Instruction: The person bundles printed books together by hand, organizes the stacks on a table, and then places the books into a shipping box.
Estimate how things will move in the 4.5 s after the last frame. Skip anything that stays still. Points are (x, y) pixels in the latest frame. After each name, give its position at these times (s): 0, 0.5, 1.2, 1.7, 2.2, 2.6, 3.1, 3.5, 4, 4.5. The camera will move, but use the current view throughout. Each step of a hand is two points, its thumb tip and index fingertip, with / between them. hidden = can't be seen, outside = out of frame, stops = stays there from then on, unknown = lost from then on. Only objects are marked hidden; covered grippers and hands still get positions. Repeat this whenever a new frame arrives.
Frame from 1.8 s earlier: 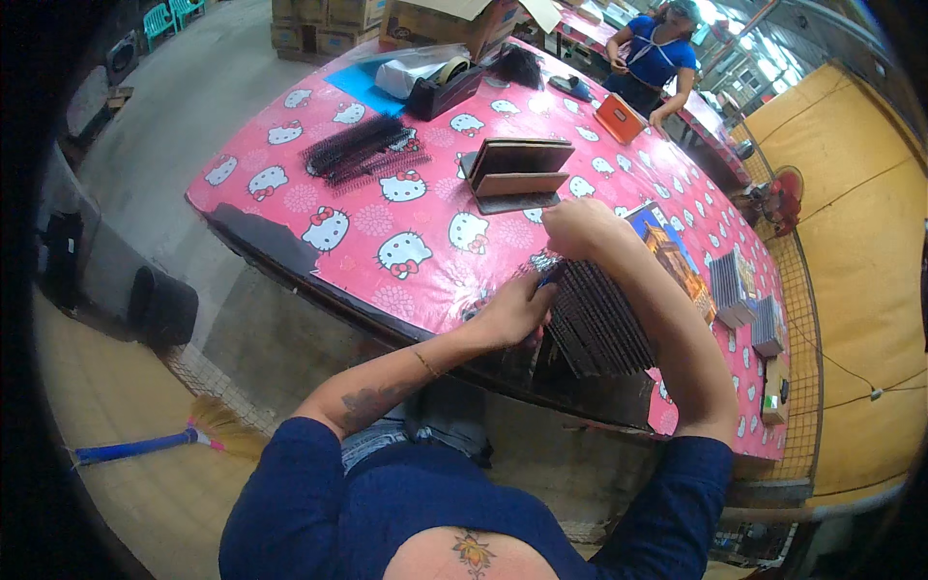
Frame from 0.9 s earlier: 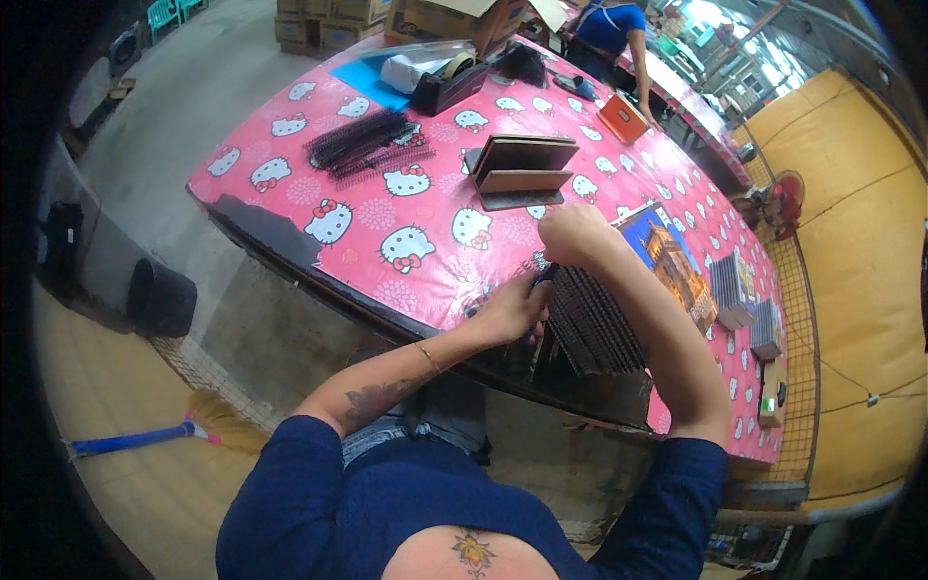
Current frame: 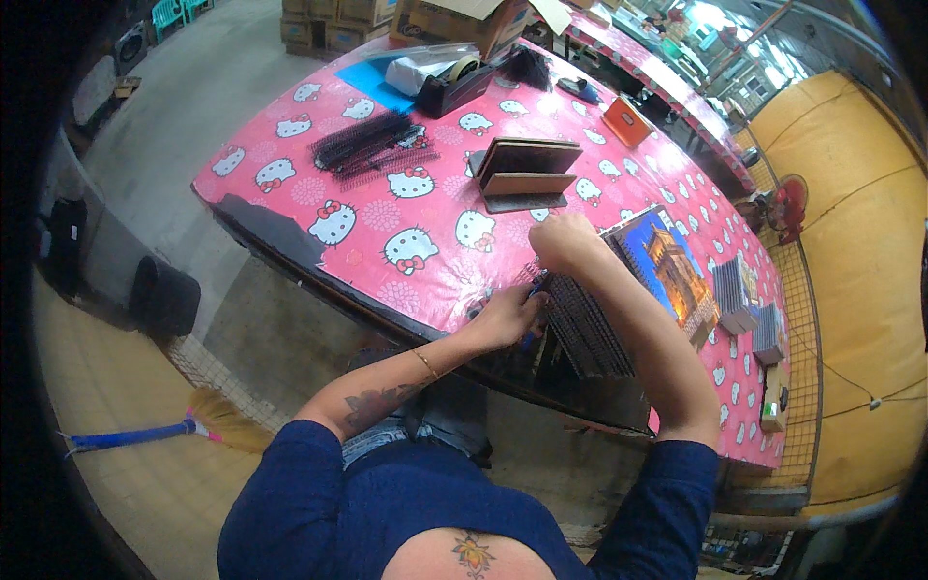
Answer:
blue-handled cutting pliers: (536, 287) (532, 291) (524, 300) (522, 301) (521, 299) (523, 296) (524, 296) hidden hidden hidden
left hand: (543, 296)/(540, 309) (540, 297)/(536, 308) (534, 306)/(530, 312) (531, 303)/(525, 317) (529, 306)/(529, 315) (527, 299)/(524, 308) (530, 299)/(524, 307) (532, 297)/(532, 311) (523, 298)/(525, 312) (522, 298)/(526, 315)
right hand: (546, 250)/(549, 246) (543, 251)/(543, 247) (538, 252)/(539, 247) (532, 254)/(532, 253) (533, 255)/(530, 252) (535, 258)/(531, 253) (534, 258)/(533, 253) (533, 261)/(530, 256) (528, 260)/(526, 253) (523, 268)/(522, 259)

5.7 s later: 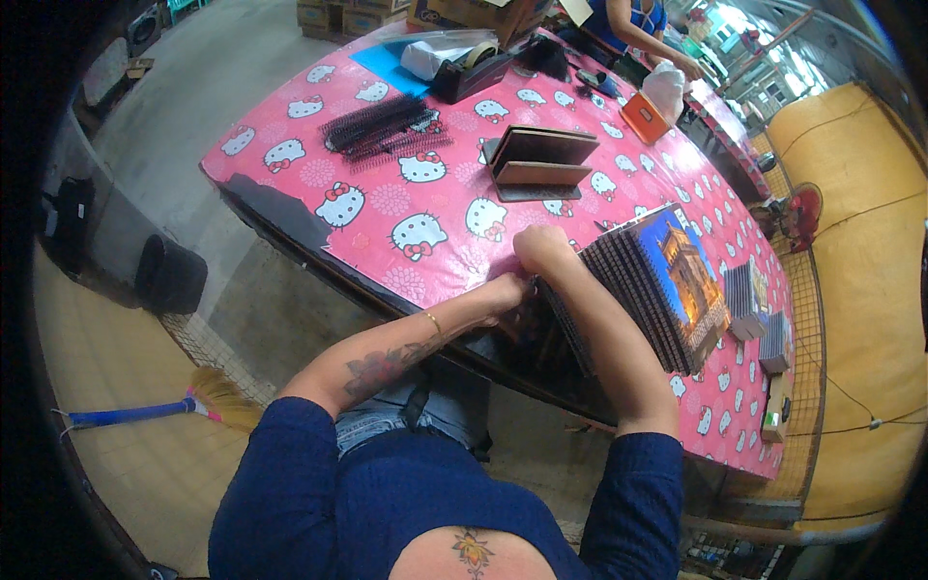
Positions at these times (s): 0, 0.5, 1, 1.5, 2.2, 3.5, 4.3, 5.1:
blue-handled cutting pliers: hidden (486, 272) (585, 272) (582, 276) (579, 262) (556, 267) (547, 295) (544, 301)
small bunch of black spiral wire offcuts: hidden hidden (739, 256) (672, 266) stops
left hand: (537, 286)/(542, 304) (492, 268)/(496, 272) (591, 260)/(601, 270) (589, 258)/(599, 263) (577, 266)/(582, 258) (559, 263)/(562, 234) (550, 274)/(557, 291) (541, 279)/(544, 298)
right hand: (527, 255)/(527, 251) (550, 230)/(551, 204) (759, 227)/(739, 217) (640, 261)/(639, 237) stops

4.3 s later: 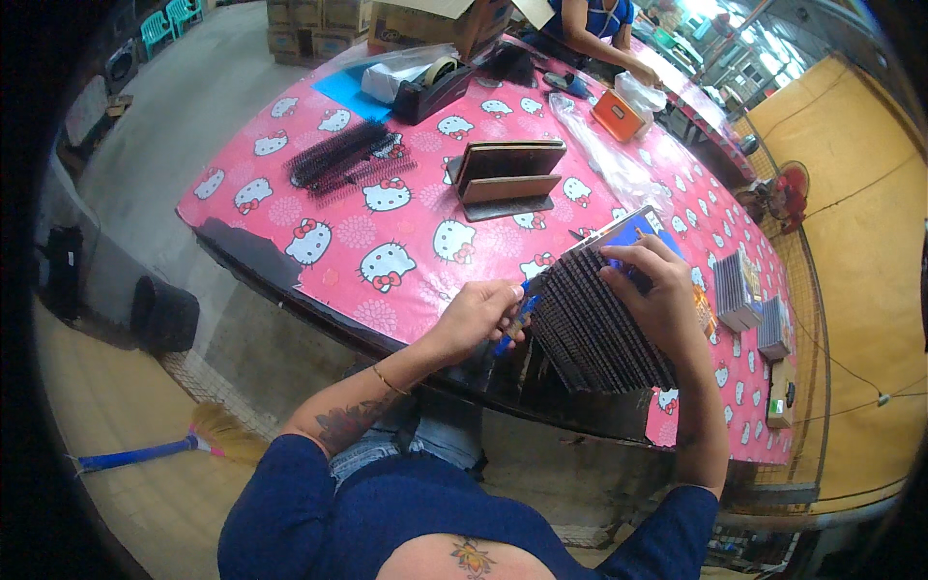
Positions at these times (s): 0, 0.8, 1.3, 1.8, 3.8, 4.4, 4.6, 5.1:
blue-handled cutting pliers: (518, 316) (515, 321) (504, 306) (509, 311) (494, 311) (491, 329) stops
left hand: (518, 295)/(527, 310) (510, 300)/(516, 318) (506, 303)/(508, 304) (513, 311)/(512, 289) (499, 312)/(495, 317) (489, 305)/(491, 321) stops

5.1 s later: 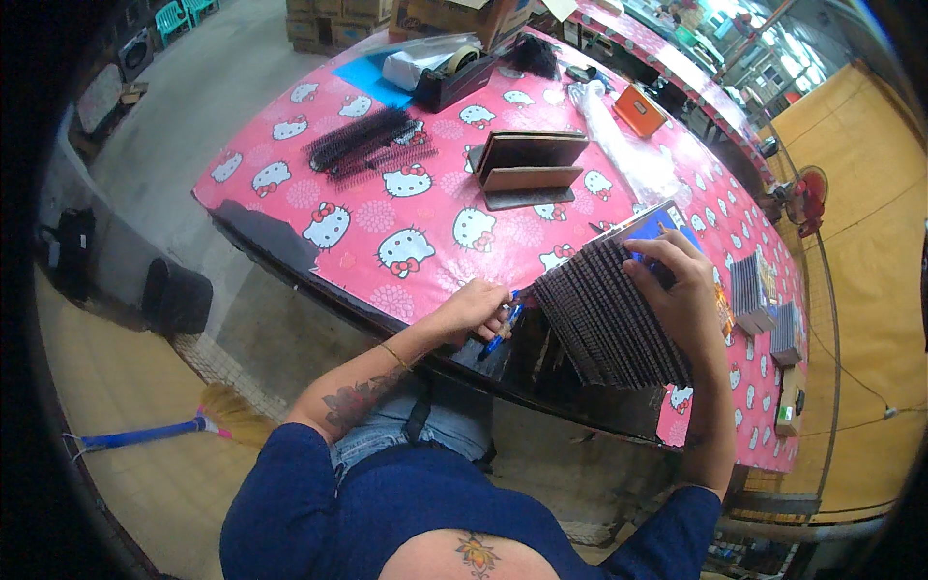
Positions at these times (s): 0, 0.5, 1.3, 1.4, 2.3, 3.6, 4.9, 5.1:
blue-handled cutting pliers: (505, 320) (498, 321) (516, 301) (498, 319) (457, 232) (447, 239) stops
small bunch of black spiral wire offcuts: (660, 273) (660, 273) (659, 273) (659, 273) (806, 278) (662, 334) (718, 524) (723, 568)
left hand: (508, 294)/(508, 311) (506, 295)/(507, 305) (508, 301)/(500, 302) (502, 297)/(501, 309) (459, 247)/(452, 227) (445, 252)/(445, 226) stops
right hand: (632, 269)/(634, 248) (632, 266)/(633, 245) (631, 268)/(634, 247) (632, 267)/(634, 246) (774, 250)/(782, 231) (656, 322)/(657, 318) (846, 475)/(847, 473) (748, 574)/(756, 573)

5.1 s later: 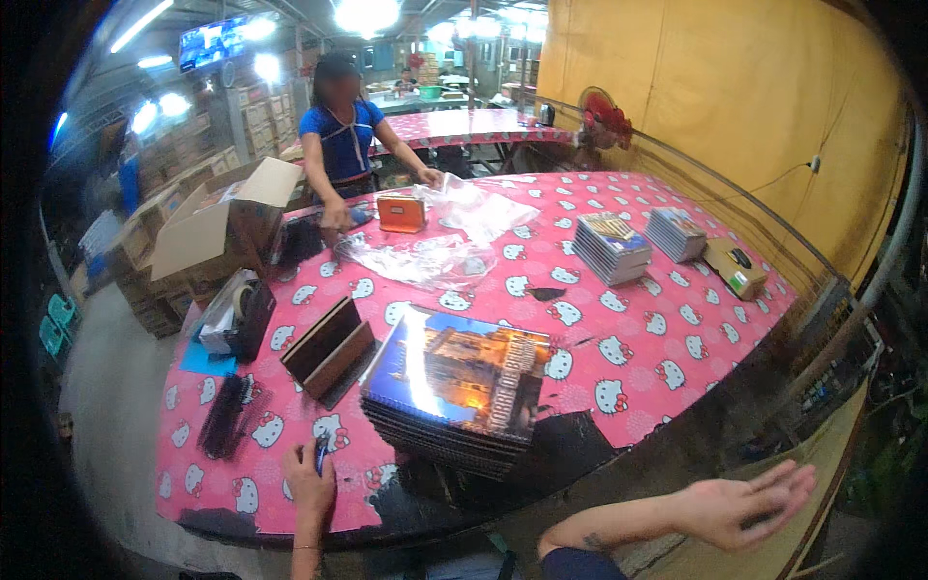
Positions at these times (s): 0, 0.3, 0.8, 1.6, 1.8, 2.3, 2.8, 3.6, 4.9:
stack of spiral-bound books with blue and orange cover: (455, 389) (455, 389) (455, 389) (455, 389) (455, 389) (455, 389) (465, 386) (469, 383) (473, 366)
small bunch of black spiral wire offcuts: (757, 518) (734, 406) (661, 244) (574, 392) (565, 392) hidden hidden hidden (457, 468)
left hand: (326, 462)/(311, 442) (322, 465)/(306, 445) (326, 461)/(311, 443) (328, 465)/(313, 446) (321, 469)/(305, 451) (324, 462)/(309, 443) (384, 478)/(367, 454) (422, 442)/(428, 419) (423, 393)/(434, 390)
right hand: (792, 500)/(809, 479) (758, 347)/(761, 330) (675, 230)/(657, 219) (560, 392)/(558, 389) (552, 392)/(551, 389) (536, 377)/(535, 378) (526, 376)/(521, 366) (535, 408)/(525, 389) (454, 453)/(453, 442)

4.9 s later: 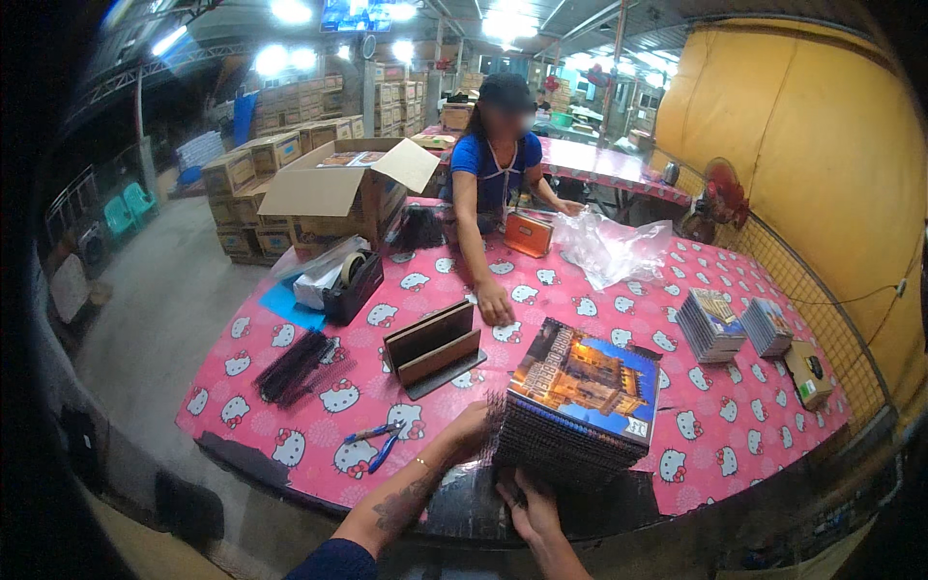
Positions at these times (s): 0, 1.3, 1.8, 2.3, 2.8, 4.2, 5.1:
small bunch of black spiral wire offcuts: (515, 490) (515, 507) (510, 510) (580, 479) (440, 463) (437, 402) (437, 402)
left hand: (512, 412)/(523, 413) (494, 427)/(501, 426) (479, 432)/(481, 425) (393, 455)/(382, 430) (398, 444)/(382, 413) (391, 458)/(385, 439) (387, 461)/(379, 441)
right hand: (519, 476)/(520, 465) (513, 489)/(511, 481) (504, 490)/(501, 487) (533, 495)/(532, 489) (417, 468)/(426, 471) (649, 351)/(664, 278) (791, 374)/(800, 350)

